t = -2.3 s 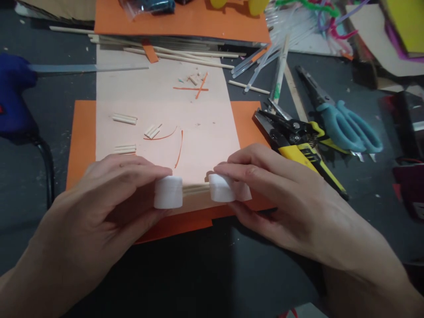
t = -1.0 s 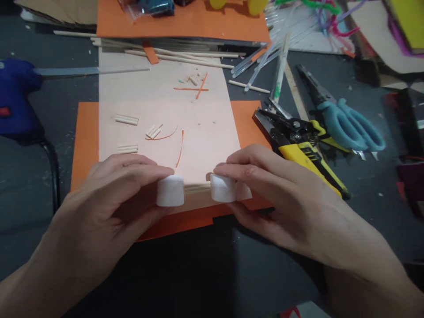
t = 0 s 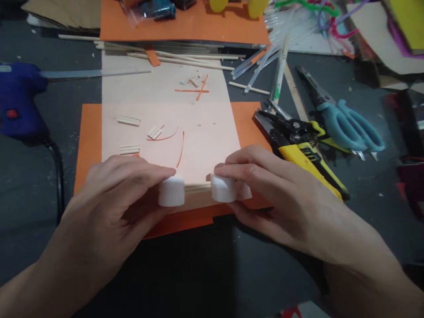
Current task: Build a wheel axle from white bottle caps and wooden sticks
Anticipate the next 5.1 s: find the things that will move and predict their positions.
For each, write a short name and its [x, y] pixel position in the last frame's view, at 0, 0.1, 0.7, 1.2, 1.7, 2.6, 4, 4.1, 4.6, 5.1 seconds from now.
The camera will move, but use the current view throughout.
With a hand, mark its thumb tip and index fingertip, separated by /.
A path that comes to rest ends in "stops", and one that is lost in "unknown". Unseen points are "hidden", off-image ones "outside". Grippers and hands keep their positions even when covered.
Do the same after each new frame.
left hand: [165, 195]/[173, 181] [166, 194]/[174, 180] [182, 199]/[190, 174] [189, 190]/[200, 190] [195, 190]/[198, 193] [192, 189]/[197, 191] [154, 198]/[158, 175] [154, 198]/[159, 181] [154, 196]/[161, 183] [162, 197]/[162, 182]
right hand: [234, 193]/[217, 182] [233, 194]/[216, 184] [235, 201]/[217, 186] [233, 203]/[212, 193] [232, 203]/[212, 189] [229, 201]/[213, 191] [226, 200]/[212, 177] [226, 200]/[213, 180] [219, 201]/[211, 184] [218, 203]/[213, 190]

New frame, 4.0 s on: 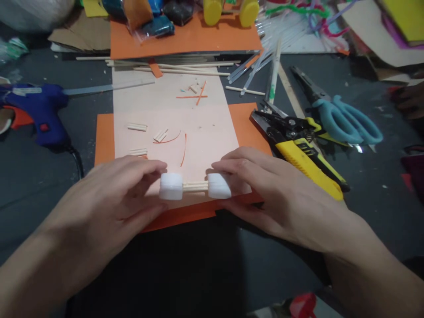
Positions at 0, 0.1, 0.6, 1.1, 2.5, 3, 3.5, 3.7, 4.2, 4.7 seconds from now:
wooden stick axle with white bottle cap wheels: [195, 186] [197, 186] [196, 187] [196, 187] [197, 187] [196, 187] [194, 167] stops
left hand: [162, 194]/[164, 173] [162, 193]/[166, 179] [162, 192]/[167, 181] [168, 192]/[168, 179] [170, 192]/[169, 179] [168, 197]/[163, 164] [166, 180]/[165, 156] [154, 175]/[158, 148] [123, 157]/[134, 153] [158, 171]/[162, 150]
right hand: [226, 193]/[213, 173] [226, 193]/[214, 176] [220, 194]/[212, 180] [218, 196]/[214, 185] [221, 195]/[224, 186] [224, 204]/[224, 174] [221, 176]/[219, 159] [218, 171]/[217, 148] [268, 137]/[259, 155] [218, 173]/[215, 152]

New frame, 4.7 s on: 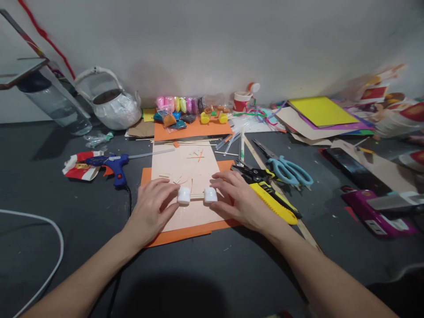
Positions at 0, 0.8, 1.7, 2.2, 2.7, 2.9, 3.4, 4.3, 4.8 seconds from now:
left hand: [176, 201]/[179, 189] [187, 208]/[185, 196] [185, 206]/[182, 194] [187, 208]/[183, 197] [186, 207]/[186, 188] [194, 205]/[196, 195] [202, 199]/[199, 201] stops
right hand: [211, 202]/[208, 190] [212, 205]/[210, 197] [216, 201]/[213, 191] [212, 205]/[211, 195] [212, 204]/[211, 194] [211, 204]/[212, 195] [210, 205]/[213, 196] stops

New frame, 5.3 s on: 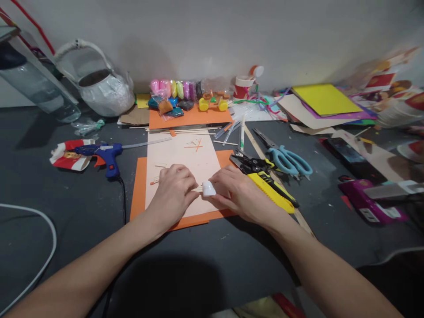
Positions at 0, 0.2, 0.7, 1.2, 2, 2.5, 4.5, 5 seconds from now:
left hand: [201, 189]/[197, 193] [201, 189]/[196, 194] [197, 194]/[196, 184] [178, 195]/[177, 188] [172, 197]/[177, 186] [182, 193]/[177, 193] unknown
right hand: [208, 195]/[211, 189] [207, 196]/[211, 190] [210, 198]/[210, 179] [208, 196]/[209, 187] [209, 194]/[209, 183] [207, 194]/[209, 186] [225, 173]/[223, 174] [221, 176]/[220, 177]

